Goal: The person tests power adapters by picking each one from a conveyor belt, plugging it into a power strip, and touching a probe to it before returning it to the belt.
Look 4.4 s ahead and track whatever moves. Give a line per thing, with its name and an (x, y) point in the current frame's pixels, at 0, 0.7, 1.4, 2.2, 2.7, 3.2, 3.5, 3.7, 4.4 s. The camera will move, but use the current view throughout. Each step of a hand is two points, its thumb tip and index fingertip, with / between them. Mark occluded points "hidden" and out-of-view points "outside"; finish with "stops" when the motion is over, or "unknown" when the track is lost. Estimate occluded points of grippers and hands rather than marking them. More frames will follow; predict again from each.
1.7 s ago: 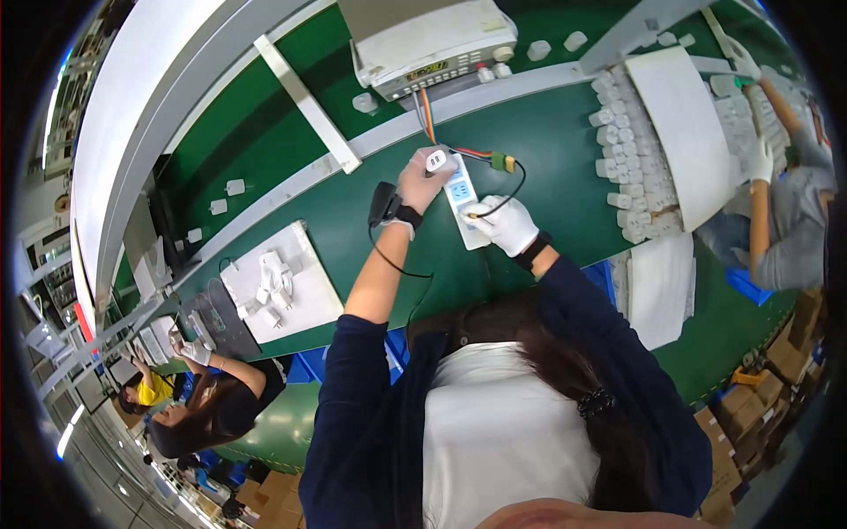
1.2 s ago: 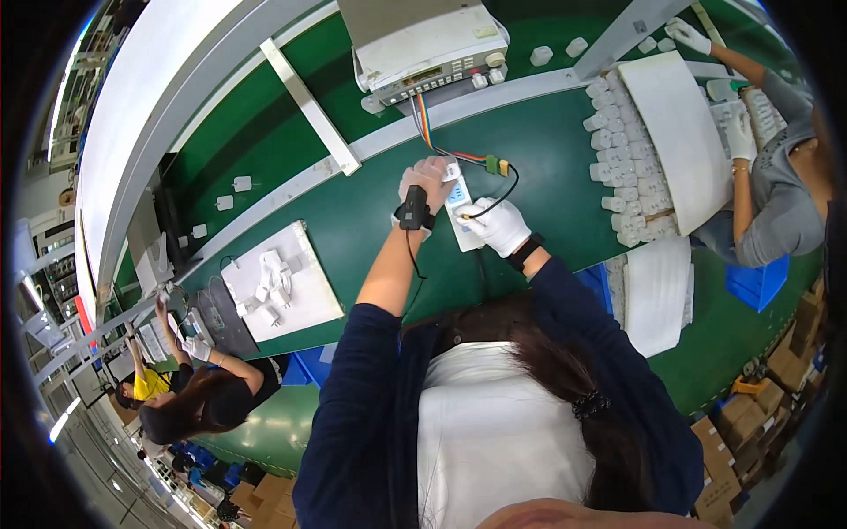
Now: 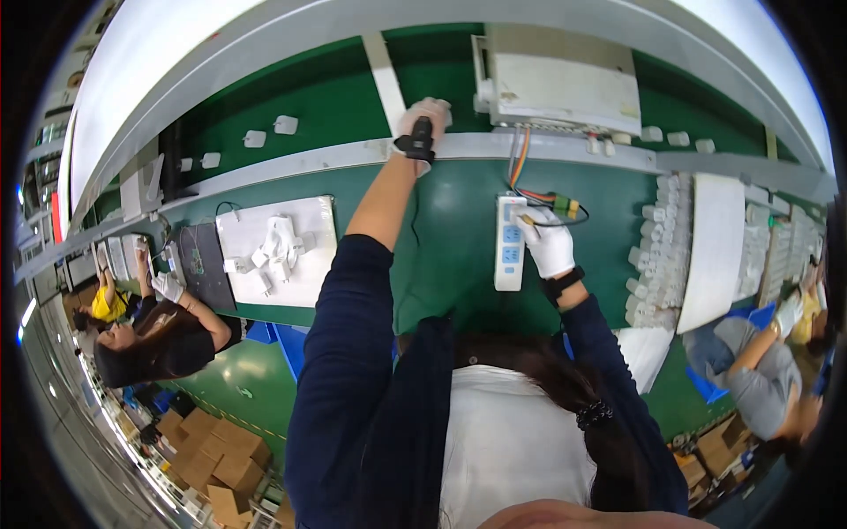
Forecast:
black test probe cable with gold tip: (527, 220) (530, 221) (514, 202) (538, 240) (520, 270) (527, 275) (525, 274) (522, 268) (513, 257)
white USB power adapter: (442, 108) (471, 114) (471, 114) (471, 114) hidden hidden hidden hidden hidden
white USB power adapter: (512, 213) (512, 213) (512, 213) (517, 209) (450, 102) (461, 110) stops
white USB power adapter: (286, 126) (339, 126) (520, 259) stops
white USB power adapter: (254, 139) (254, 139) (254, 139) (254, 139) (254, 139) (254, 139) (303, 125) (397, 130) (534, 223)
left hand: (445, 117)/(443, 102) (339, 132)/(331, 126) (507, 259)/(516, 241) (516, 218)/(521, 193) (442, 103)/(444, 81) (356, 92)/(350, 81) (315, 131)/(306, 120) (390, 138)/(378, 121) (509, 215)/(518, 193)
right hand: (518, 220)/(519, 213) (521, 226)/(520, 214) (533, 259)/(545, 237) (525, 247)/(523, 237) (515, 268)/(514, 263) (515, 274)/(516, 269) (515, 273)/(516, 268) (515, 269)/(514, 263) (509, 261)/(509, 255)

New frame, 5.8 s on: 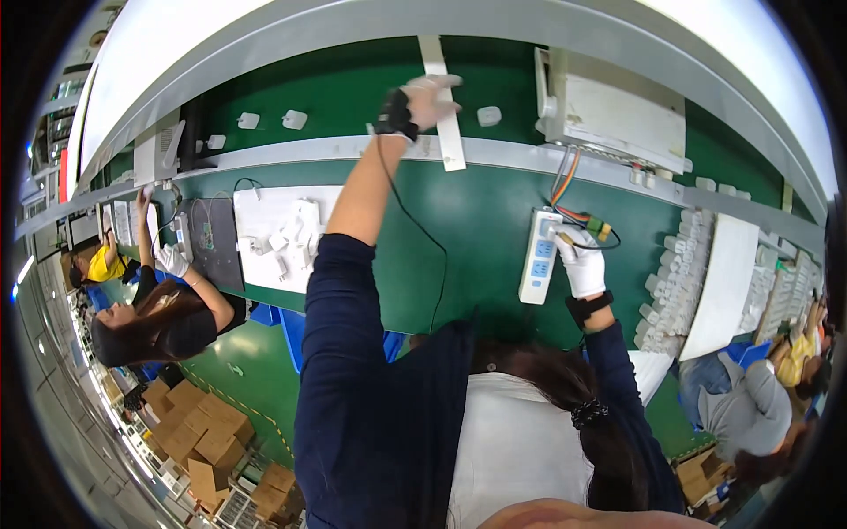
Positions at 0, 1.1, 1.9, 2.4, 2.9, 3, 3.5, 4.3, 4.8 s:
black test probe cable with gold tip: (565, 238) (547, 213) (556, 221) (547, 271) (552, 277) (554, 275) (543, 266) (538, 266) (551, 270)
white USB power adapter: (548, 227) (548, 227) (542, 215) (488, 145) (501, 111) (501, 111) (501, 111) (501, 111) hidden
white USB power adapter: (294, 120) (549, 270) (543, 271) (543, 271) (543, 271) (543, 271) (543, 271) (543, 271) (545, 264)
white USB power adapter: hidden hidden hidden hidden (328, 232) (328, 232) (384, 191) (555, 228) (554, 230)
left hand: (447, 99)/(451, 78) (529, 263)/(536, 240) (541, 230)/(545, 204) (504, 155)/(495, 122) (480, 128)/(482, 105) (406, 168)/(408, 152) (390, 192)/(383, 175) (540, 226)/(550, 205) (530, 270)/(546, 252)
right hand: (554, 239)/(554, 232) (561, 283)/(566, 267) (549, 230)/(549, 216) (544, 275)/(541, 269) (547, 278)/(545, 269) (545, 277)/(543, 267) (540, 272)/(539, 262) (537, 273)/(535, 263) (545, 273)/(542, 264)

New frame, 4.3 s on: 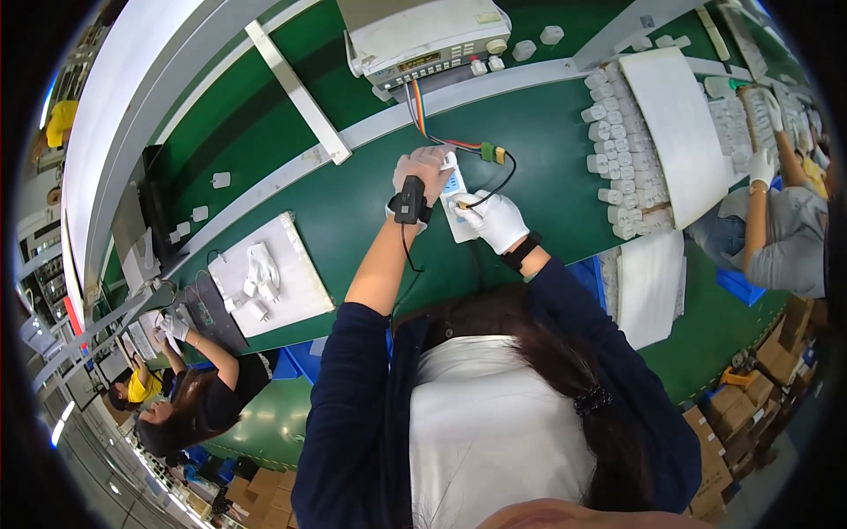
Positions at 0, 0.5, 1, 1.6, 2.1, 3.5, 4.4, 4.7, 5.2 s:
black test probe cable with gold tip: (463, 205) (470, 201) (493, 172) (481, 159) (460, 156) (462, 165) (443, 165) (451, 164) (475, 174)
white USB power adapter: (461, 204) (464, 199) (473, 204) (465, 201) (380, 175) (385, 96) (385, 96) (385, 96) hidden
white USB power adapter: (221, 180) (221, 180) (221, 180) (221, 180) (221, 180) (318, 156) (456, 207) stops
white USB power adapter: (447, 160) (443, 161) (443, 161) (443, 161) (443, 161) (443, 161) (443, 161) (443, 161) (410, 139)
left hand: (450, 170)/(449, 147) (463, 214)/(467, 190) (475, 212)/(474, 191) (469, 207)/(468, 185) (392, 177)/(378, 159) (342, 167)/(332, 150) (463, 212)/(460, 191) (450, 188)/(440, 164) (423, 149)/(414, 130)
right hand: (461, 211)/(458, 204) (462, 206)/(457, 199) (474, 180)/(476, 172) (465, 162)/(465, 166) (446, 153)/(452, 155) (453, 183)/(459, 158) (464, 191)/(465, 166) (449, 168)/(445, 150) (473, 183)/(465, 182)

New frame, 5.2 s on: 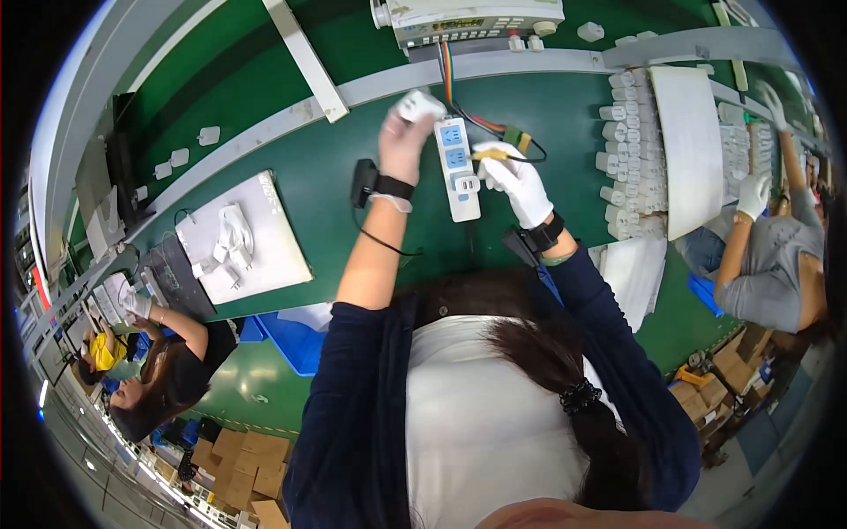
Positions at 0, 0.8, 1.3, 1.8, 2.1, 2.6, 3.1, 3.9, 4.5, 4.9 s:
black test probe cable with gold tip: (487, 155) (477, 191) (484, 197) (476, 190) (466, 185) (467, 187) (474, 157) (475, 141) (475, 138) (456, 130)
white USB power adapter: (466, 186) (466, 186) (466, 186) (466, 186) (466, 186) (466, 186) (456, 186) (379, 48) stops
white USB power adapter: (418, 106) (361, 46) (387, 52) (387, 52) (387, 52) hidden hidden hidden hidden hidden
white USB power adapter: (209, 135) (209, 135) (259, 112) (320, 91) (442, 124) (451, 133) stops
white USB power adapter: (179, 157) (179, 157) (179, 157) (179, 157) (179, 157) (179, 157) (179, 157) (179, 157) (253, 113) (455, 179)
left hand: (428, 117)/(420, 94) (373, 59)/(364, 42) (244, 106)/(242, 99) (329, 107)/(328, 91) (442, 133)/(446, 110) (440, 158)/(452, 134) (453, 198)/(457, 172) (342, 53)/(344, 26) (272, 115)/(261, 104) (459, 184)/(452, 159)
right hand: (483, 163)/(475, 161) (472, 194)/(467, 187) (474, 201)/(470, 191) (468, 195)/(464, 188) (461, 191)/(457, 182) (462, 191)/(461, 182) (463, 168)/(455, 158) (465, 144)/(465, 136) (465, 145)/(466, 135) (493, 188)/(492, 169)

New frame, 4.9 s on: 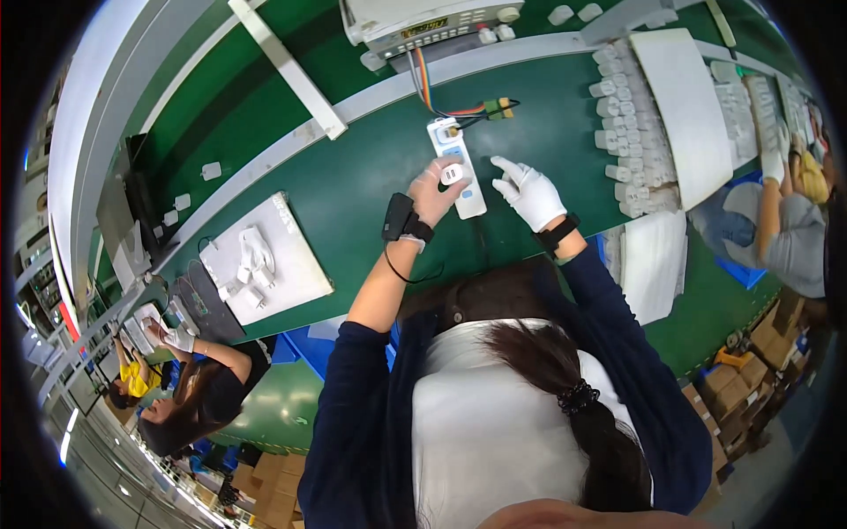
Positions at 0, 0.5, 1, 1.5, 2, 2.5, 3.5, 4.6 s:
black test probe cable with gold tip: (453, 130) (453, 130) (478, 145) (479, 184) (490, 188) (481, 186) (471, 177) (455, 139)
white USB power adapter: (446, 131) (446, 131) (449, 135) (362, 71) (366, 67) (366, 67) hidden hidden
white USB power adapter: (453, 173) (468, 180) (465, 181) (465, 181) (465, 181) (465, 181) (465, 181) (326, 79)
white USB power adapter: (212, 171) (212, 171) (212, 171) (212, 171) (212, 171) (246, 139) (445, 133) (445, 133)
left hand: (463, 182)/(454, 159) (466, 186)/(465, 159) (460, 148)/(457, 122) (356, 79)/(347, 59) (266, 117)/(262, 114) (260, 140)/(252, 138) (442, 167)/(445, 139) (334, 95)/(331, 77)
right hand: (496, 182)/(494, 163) (479, 160)/(476, 143) (466, 158)/(458, 147) (470, 188)/(470, 184) (482, 190)/(480, 183) (476, 189)/(473, 181) (480, 188)/(477, 176) (444, 145)/(441, 138)

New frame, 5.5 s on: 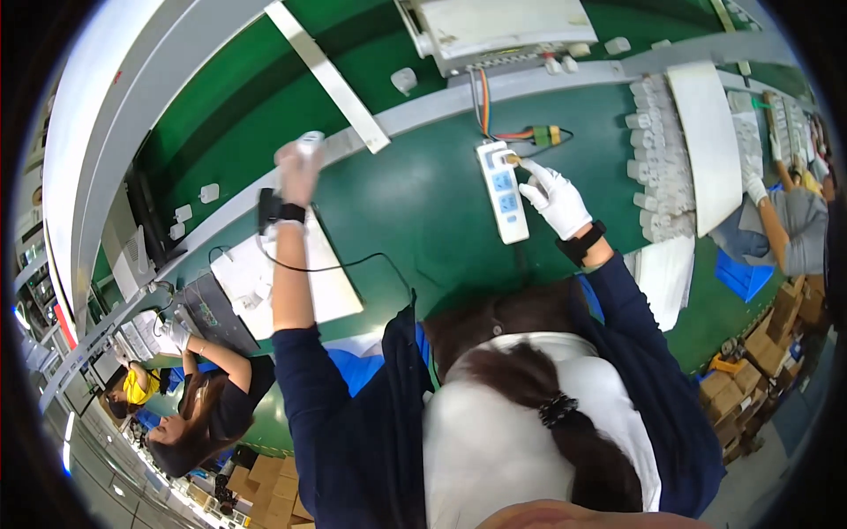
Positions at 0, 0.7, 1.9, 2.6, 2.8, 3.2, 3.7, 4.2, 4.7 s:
black test probe cable with gold tip: (512, 160) (489, 149) (506, 149) (491, 151) (492, 153) (492, 152) (495, 153) (521, 189) (518, 210)
white USB power adapter: (499, 159) (499, 159) (491, 155) (487, 152) (486, 152) (484, 151) (485, 152) (485, 154) (391, 89)
white USB power adapter: (310, 142) (525, 205) (511, 208) stops
left hand: (316, 154)/(305, 141) (503, 210)/(504, 188) (495, 166)/(489, 145) (489, 164)/(487, 139) (484, 166)/(483, 141) (486, 161)/(482, 138) (485, 165)/(483, 140) (491, 159)/(481, 138) (396, 98)/(382, 81)
right hand: (524, 188)/(523, 168) (546, 216)/(543, 198) (502, 158)/(495, 155) (489, 158)/(494, 155) (489, 158)/(496, 158) (491, 160)/(491, 153) (493, 160)/(491, 153) (519, 190)/(509, 186) (515, 214)/(512, 206)

